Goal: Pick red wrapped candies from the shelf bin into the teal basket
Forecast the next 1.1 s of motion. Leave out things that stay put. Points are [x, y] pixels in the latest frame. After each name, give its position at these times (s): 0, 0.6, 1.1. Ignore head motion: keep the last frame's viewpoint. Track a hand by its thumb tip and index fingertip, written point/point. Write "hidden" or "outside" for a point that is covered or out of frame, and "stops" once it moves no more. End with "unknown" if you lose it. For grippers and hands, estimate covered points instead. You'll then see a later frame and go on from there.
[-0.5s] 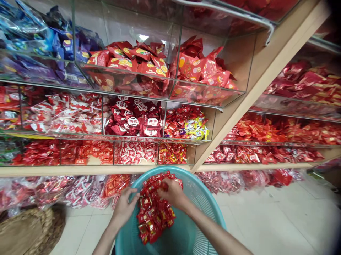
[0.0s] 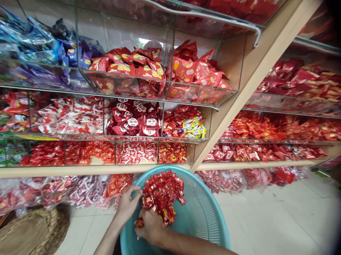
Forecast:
bunch of red wrapped candies: [152, 209] [149, 213] [146, 215]
left hand: [141, 190]/[141, 189] [139, 192]/[138, 190] [133, 195]/[133, 193]
right hand: [140, 232]/[140, 220] [142, 228]/[145, 216] [146, 225]/[146, 215]

